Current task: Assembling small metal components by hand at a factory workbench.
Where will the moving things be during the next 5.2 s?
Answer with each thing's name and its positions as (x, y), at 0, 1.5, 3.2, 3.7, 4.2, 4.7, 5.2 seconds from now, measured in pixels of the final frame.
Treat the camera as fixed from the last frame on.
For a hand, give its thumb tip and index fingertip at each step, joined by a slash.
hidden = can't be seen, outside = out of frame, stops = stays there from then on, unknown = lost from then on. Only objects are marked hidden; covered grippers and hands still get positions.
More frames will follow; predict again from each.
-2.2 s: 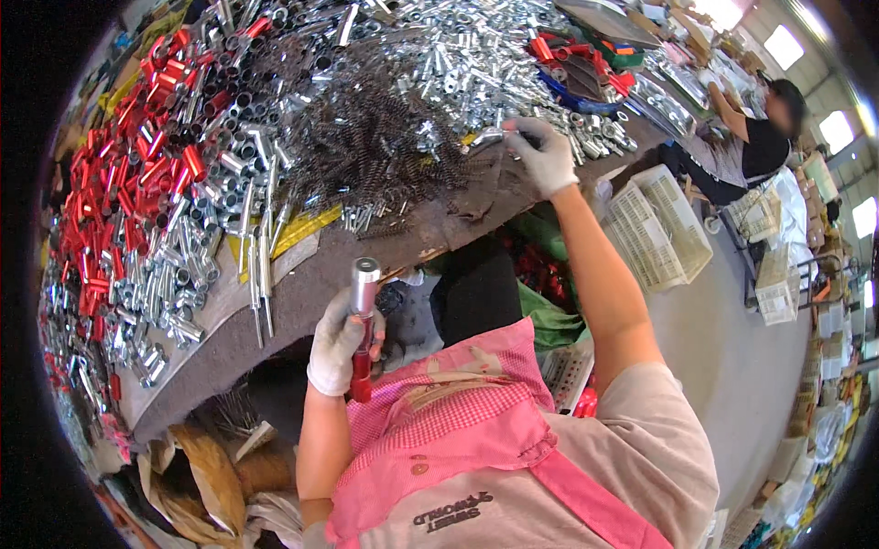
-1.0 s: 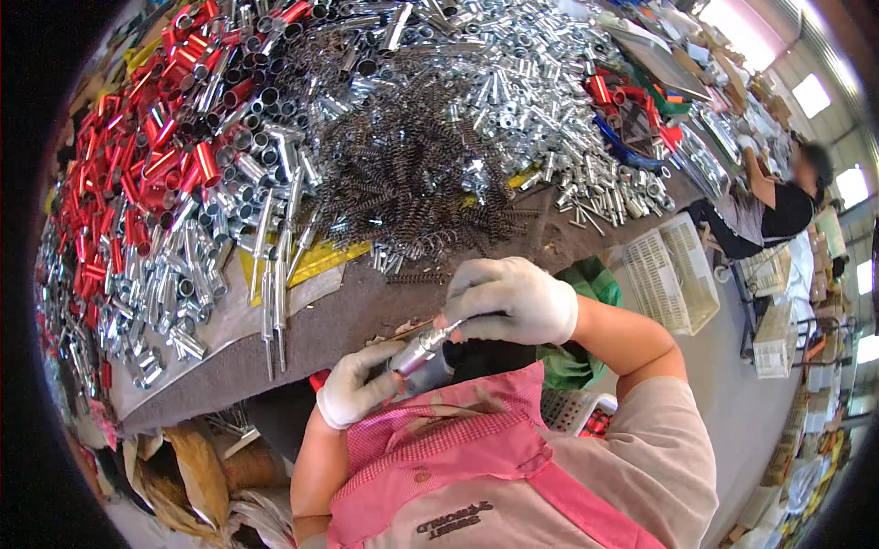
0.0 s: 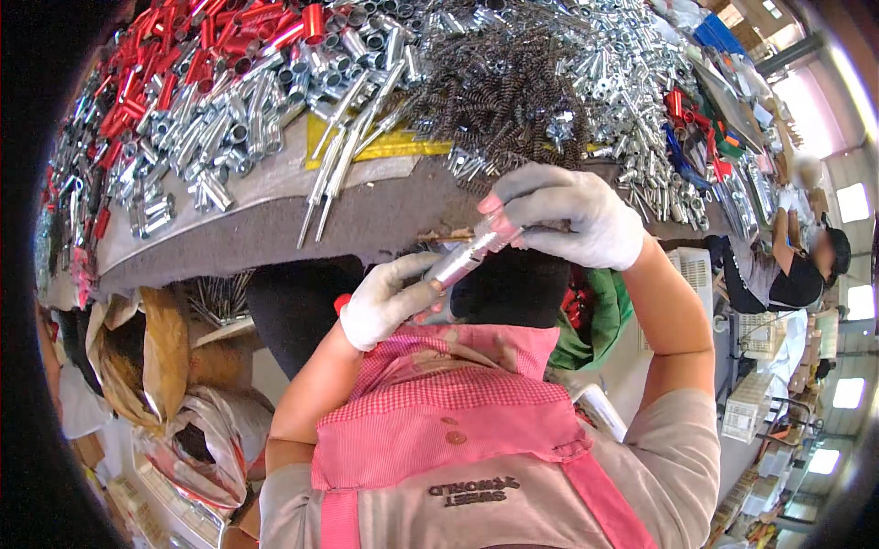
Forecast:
red-handled metal nail gun: (437, 277) (447, 317) (432, 332) (417, 313) stops
silver end cap: (503, 229) (503, 261) hidden hidden hidden hidden hidden
left hand: (437, 288)/(454, 271) (448, 294)/(452, 284) (414, 317)/(413, 320) (412, 287)/(412, 285) (397, 287)/(399, 288) (388, 294)/(389, 298) (411, 330)/(411, 285)
right hand: (521, 246)/(505, 229) (522, 276)/(501, 233) (439, 346)/(433, 321) (419, 325)/(416, 304) (411, 319)/(416, 309) (409, 311)/(408, 303) (426, 332)/(423, 305)

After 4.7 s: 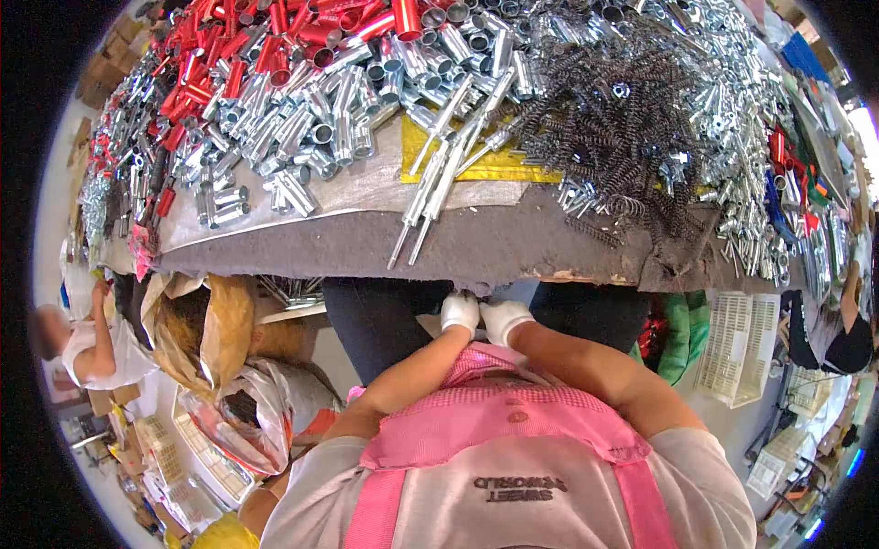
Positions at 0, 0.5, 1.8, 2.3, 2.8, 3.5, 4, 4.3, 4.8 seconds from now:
steel firing pin rod: (439, 195) (439, 195) (439, 195) (439, 195) (464, 213) (520, 255) (539, 276) (527, 298) (356, 250)
short silver sleeve: hidden hidden hidden hidden hidden (435, 232) (470, 282) (449, 259) (412, 262)
left hand: (467, 299)/(467, 302) (489, 348)/(495, 301) (530, 347)/(543, 326) (410, 227)/(412, 209) (420, 128)/(439, 107) (397, 196)/(416, 184) (463, 298)/(490, 255) (405, 259)/(433, 240) (377, 255)/(387, 225)
right hand: (487, 322)/(487, 312) (504, 355)/(505, 326) (506, 487)/(507, 489) (551, 288)/(546, 275) (456, 225)/(440, 211) (584, 272)/(582, 257) (576, 278)/(574, 264) (577, 344)/(593, 302) (457, 217)/(431, 187)

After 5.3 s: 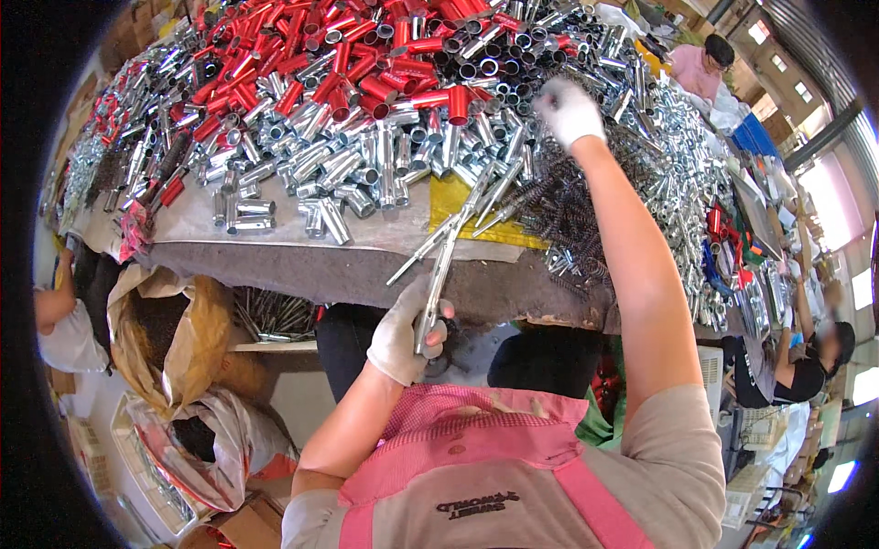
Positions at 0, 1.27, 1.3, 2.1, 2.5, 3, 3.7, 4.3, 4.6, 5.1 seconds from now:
steel firing pin rod: (437, 288) (416, 247) (416, 248) (442, 270) (479, 311) (460, 367) (461, 382) (449, 363) (456, 359) (473, 359)
long chrome tube: hidden hidden hidden (519, 160) (577, 234) (523, 334) (503, 344) (483, 316) (488, 313) (504, 305)
small metal pin: hidden hidden hidden hidden hidden hidden hidden hidden (540, 251) (537, 298)
left hand: (419, 286)/(439, 279) (426, 278)/(412, 245) (426, 279)/(413, 246) (423, 274)/(433, 268) (460, 311)/(472, 304) (482, 341)/(497, 345) (487, 344)/(503, 337) (462, 322)/(474, 328) (469, 319)/(480, 324) (491, 318)/(498, 301)
right hand: (540, 107)/(548, 100) (478, 40)/(467, 35) (481, 42)/(468, 36) (533, 171)/(515, 143) (587, 228)/(571, 214) (563, 293)/(545, 288) (557, 289)/(547, 283) (552, 270)/(555, 270) (551, 265)/(553, 262) (551, 301)/(542, 293)

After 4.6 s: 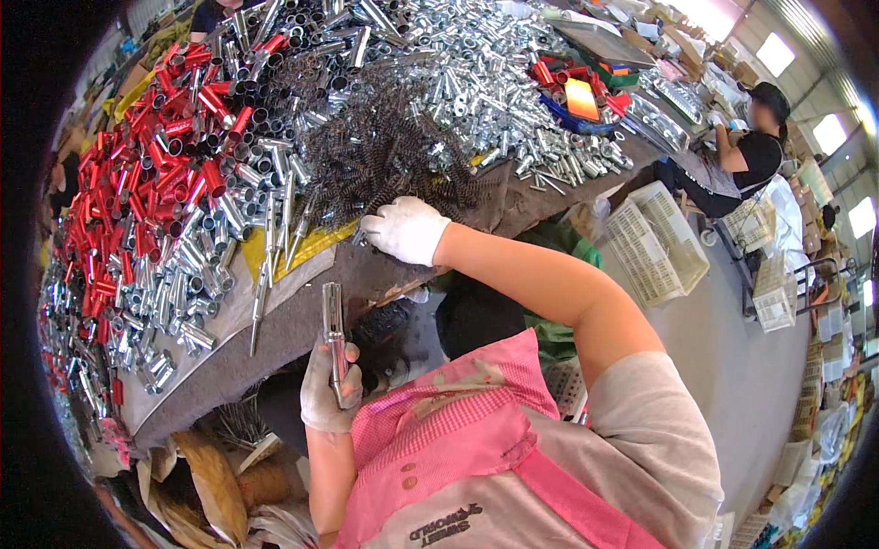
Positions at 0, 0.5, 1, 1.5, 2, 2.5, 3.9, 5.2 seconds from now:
long chrome tube: (334, 329) (340, 314) (346, 327) (302, 343) (335, 326) (356, 338) hidden hidden
small metal pin: (360, 236) (356, 291) hidden hidden hidden hidden hidden hidden
red metal sleeve: (213, 177) (213, 177) (213, 177) (216, 170) (333, 285) (370, 294) (454, 380) (422, 366)
dark coil spring: hidden hidden hidden hidden hidden hidden (492, 372) (454, 341)
left hand: (319, 347)/(336, 342) (332, 335)/(339, 312) (344, 359)/(334, 322) (302, 365)/(297, 341) (333, 351)/(328, 335) (361, 365)/(355, 345) (461, 399)/(456, 358) (429, 381)/(419, 356)
right hand: (377, 241)/(380, 235) (371, 284)/(357, 283) (342, 328)/(341, 320) (215, 187)/(210, 166) (329, 259)/(325, 269) (377, 286)/(360, 278) (494, 373)/(484, 357) (540, 322)/(532, 302)

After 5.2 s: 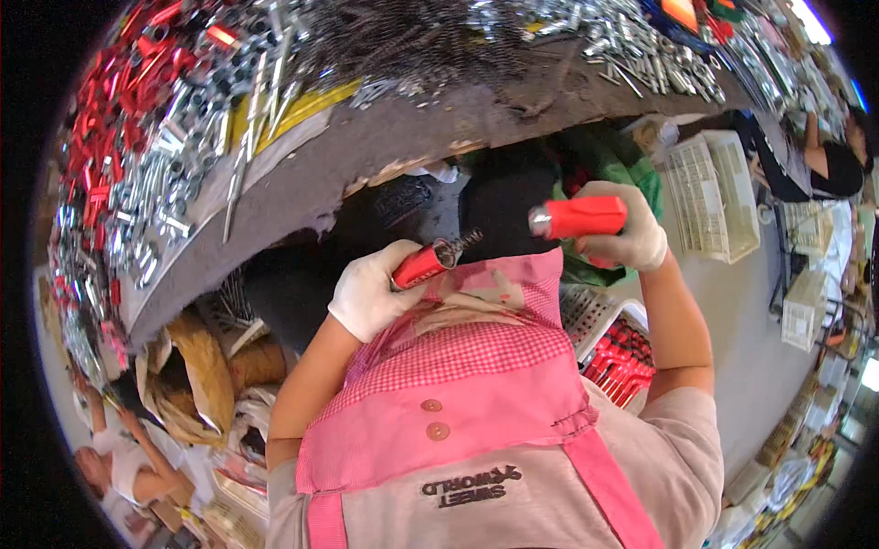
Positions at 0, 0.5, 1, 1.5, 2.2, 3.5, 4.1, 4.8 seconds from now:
long chrome tube: hidden hidden hidden hidden (221, 304) (127, 263) (219, 175) (395, 187)
red metal sleeve: (419, 266) (418, 335) (423, 329) (427, 327) (336, 268) (271, 272) (289, 219) hidden
red pistol-grip handle: (584, 217) (442, 283) (460, 278) (460, 281) (415, 265) (383, 313) (367, 257) (343, 302)
left hand: (424, 286)/(418, 253) (421, 365)/(428, 341) (425, 358)/(439, 326) (430, 357)/(443, 331) (312, 276)/(312, 258) (139, 254)/(152, 236) (218, 189)/(247, 152) (370, 221)/(402, 196)
right hand: (577, 248)/(574, 218) (464, 304)/(442, 302) (478, 301)/(456, 296) (477, 303)/(455, 300) (397, 270)/(390, 282) (354, 303)/(331, 274) (445, 187)/(417, 148) (451, 130)/(430, 108)

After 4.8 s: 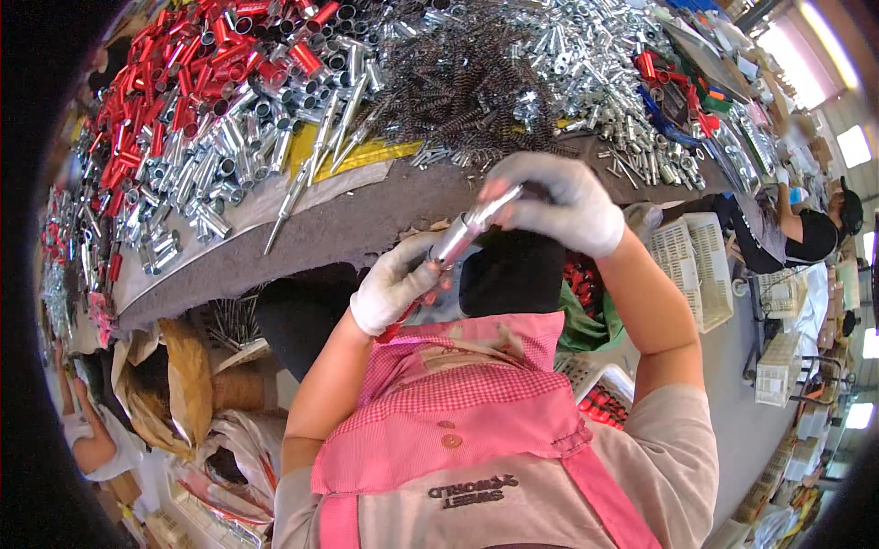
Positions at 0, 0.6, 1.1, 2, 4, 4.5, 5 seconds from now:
long chrome tube: (452, 242) (431, 262) (397, 224) (421, 299) hidden hidden hidden
red pistol-grip handle: (390, 331) (383, 321) (378, 313) (316, 347) (468, 327) (436, 327) hidden
small silver nozzle: (494, 206) (466, 232) (405, 190) hidden hidden hidden hidden
left hand: (435, 264)/(449, 251) (418, 277)/(434, 254) (392, 244)/(408, 229) (414, 325)/(416, 299) (437, 295)/(443, 292) (412, 303)/(410, 309) (417, 301)/(416, 297)
right hand: (512, 206)/(499, 186) (481, 235)/(469, 214) (560, 23)/(570, 26) (459, 288)/(419, 217) (457, 341)/(457, 315) (434, 333)/(436, 317) (429, 322)/(431, 312)

